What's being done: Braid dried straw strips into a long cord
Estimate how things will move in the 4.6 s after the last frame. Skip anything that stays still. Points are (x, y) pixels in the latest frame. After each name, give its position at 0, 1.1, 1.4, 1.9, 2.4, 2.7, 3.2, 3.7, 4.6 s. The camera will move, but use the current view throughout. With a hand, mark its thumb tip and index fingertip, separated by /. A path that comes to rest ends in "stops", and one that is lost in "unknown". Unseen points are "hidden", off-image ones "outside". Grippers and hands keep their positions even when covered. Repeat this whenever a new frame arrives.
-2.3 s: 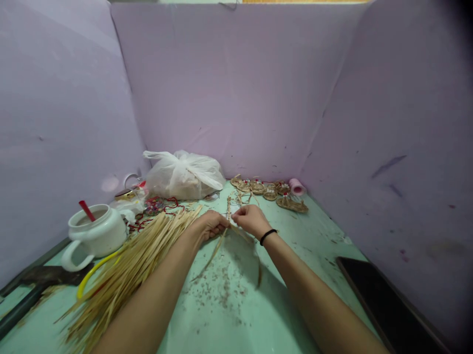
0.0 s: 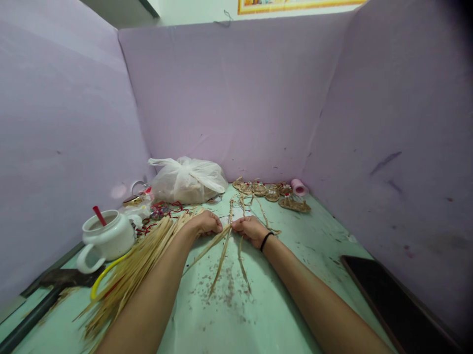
dried straw strip: (207, 249) (214, 251) (231, 261) (249, 255) (251, 252) (254, 253) (256, 255) hidden hidden
left hand: (225, 232)/(221, 230) (229, 229)/(225, 228) (231, 229)/(230, 229) (235, 229)/(231, 231) (231, 228)/(229, 228) (231, 228)/(229, 227) (234, 228)/(230, 226) (231, 228)/(223, 225) (231, 230)/(226, 229)

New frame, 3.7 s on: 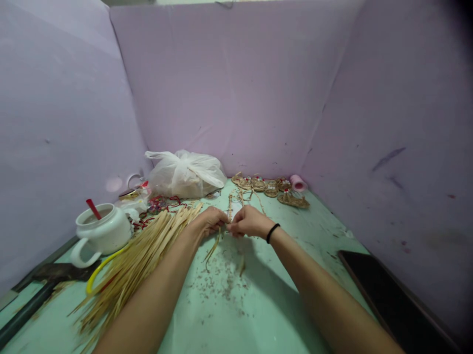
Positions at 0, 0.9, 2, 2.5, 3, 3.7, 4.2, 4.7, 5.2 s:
left hand: (230, 223)/(222, 220) (230, 225)/(225, 224) (232, 228)/(230, 229) (227, 216)/(229, 220) unknown

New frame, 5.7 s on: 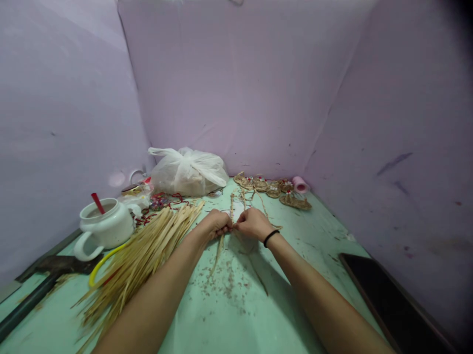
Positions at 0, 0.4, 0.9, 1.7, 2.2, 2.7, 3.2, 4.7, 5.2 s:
right hand: (237, 228)/(239, 230) (231, 229)/(232, 233) (231, 227)/(231, 227) (233, 229)/(233, 228) (234, 229)/(234, 231) (232, 232)/(232, 237) (232, 227)/(231, 225) (232, 228)/(233, 231) (234, 236)/(232, 243)

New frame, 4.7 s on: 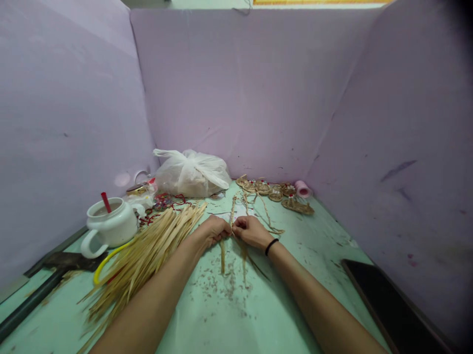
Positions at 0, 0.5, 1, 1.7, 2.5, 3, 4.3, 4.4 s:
left hand: (231, 233)/(227, 231) (230, 233)/(224, 230) (231, 232)/(224, 230) (188, 197)/(188, 202) (177, 208)/(171, 210) (217, 232)/(221, 232) unknown
right hand: (234, 230)/(235, 233) (236, 238)/(234, 245) (235, 230)/(234, 230) (234, 235)/(235, 237) (233, 234)/(234, 238) (233, 232)/(234, 236) (233, 230)/(235, 231) (233, 231)/(236, 230)

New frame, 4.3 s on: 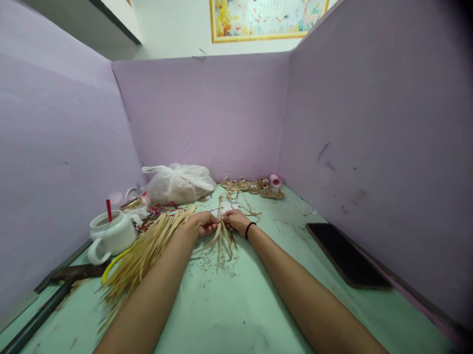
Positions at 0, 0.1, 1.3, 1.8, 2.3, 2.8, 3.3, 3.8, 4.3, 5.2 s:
dried straw strip: (208, 248) (208, 252) (220, 267) (220, 267) (220, 265) (220, 265) (230, 263) (211, 261) (216, 268) (222, 267)

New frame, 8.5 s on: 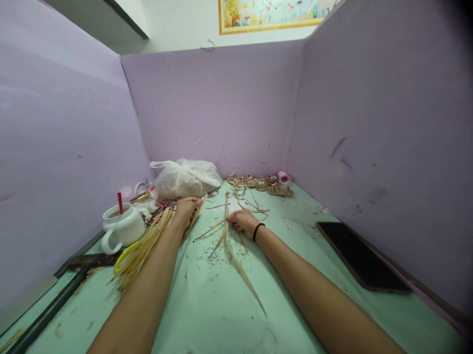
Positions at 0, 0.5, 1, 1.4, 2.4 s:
dried straw strip: (194, 220) (203, 236) (205, 232) (195, 236) (202, 236)
left hand: (202, 203)/(201, 206) (216, 210)/(212, 211) (216, 218)/(217, 217) (207, 212)/(203, 215) (215, 214)/(217, 217)

